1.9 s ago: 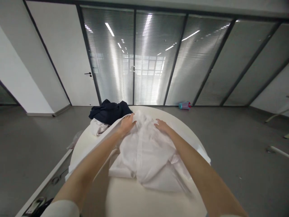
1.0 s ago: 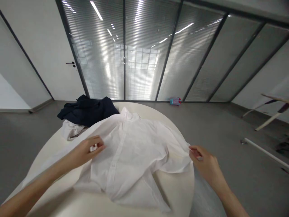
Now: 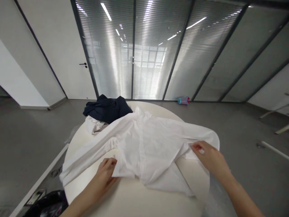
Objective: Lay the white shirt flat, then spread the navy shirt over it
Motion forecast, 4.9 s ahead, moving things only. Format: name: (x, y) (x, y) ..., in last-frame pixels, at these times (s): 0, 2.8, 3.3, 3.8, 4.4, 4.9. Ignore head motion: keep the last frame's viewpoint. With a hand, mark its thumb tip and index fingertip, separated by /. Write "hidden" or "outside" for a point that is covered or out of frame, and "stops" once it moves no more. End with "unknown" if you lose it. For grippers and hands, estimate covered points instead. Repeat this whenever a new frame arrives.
white button-up shirt: (149, 151) (150, 167) (150, 163) (150, 161) (149, 161) (146, 161)
left hand: (118, 174)/(120, 174) (153, 138)/(153, 131) (151, 139)/(152, 130) (151, 139)/(152, 130) (130, 139)/(133, 131) (75, 154)/(75, 154)
right hand: (193, 144)/(193, 145) (204, 136)/(207, 132) (228, 135)/(226, 137) unknown

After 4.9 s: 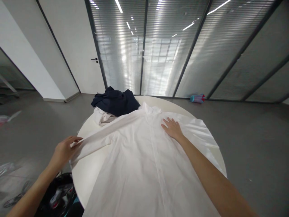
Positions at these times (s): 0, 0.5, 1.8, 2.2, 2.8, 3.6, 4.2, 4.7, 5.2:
white button-up shirt: (151, 157) (153, 158) (153, 154) (150, 151) (150, 150) (151, 150) (149, 154) (152, 153) outside
left hand: (82, 142)/(82, 142) (81, 119)/(76, 123) (148, 117)/(150, 116) (146, 116)/(151, 114) (148, 116)/(149, 116) (147, 124)/(149, 119) (89, 122)/(88, 117) unknown
right hand: (162, 125)/(163, 120) (162, 125)/(163, 120) (154, 119)/(155, 118) (150, 117)/(151, 118) (152, 115)/(151, 117) (151, 115)/(151, 116) (169, 120)/(172, 116) (183, 118)/(185, 115) (187, 121)/(189, 118)

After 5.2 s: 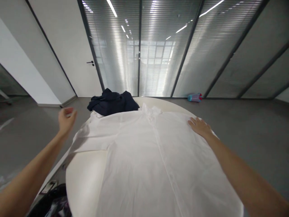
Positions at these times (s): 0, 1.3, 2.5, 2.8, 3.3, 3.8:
navy shirt: (112, 102) (146, 160) (127, 147) (120, 158) (122, 144) (122, 144)
left hand: (78, 109)/(76, 107) (134, 140)/(126, 138) unknown
right hand: (189, 120)/(190, 118) (170, 135)/(167, 132) (227, 141)/(225, 130) (151, 157)/(143, 132) (159, 138)/(159, 121) (164, 135)/(158, 125)

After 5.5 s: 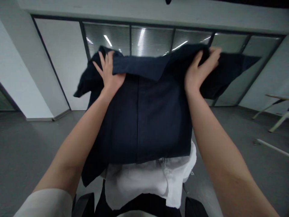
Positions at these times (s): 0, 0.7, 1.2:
navy shirt: (140, 112) (145, 151) (143, 142)
left hand: (122, 71)/(115, 55) (136, 122)/(142, 118) (136, 111)/(133, 109)
right hand: (191, 55)/(186, 52) (157, 119)/(151, 118) (149, 111)/(150, 114)

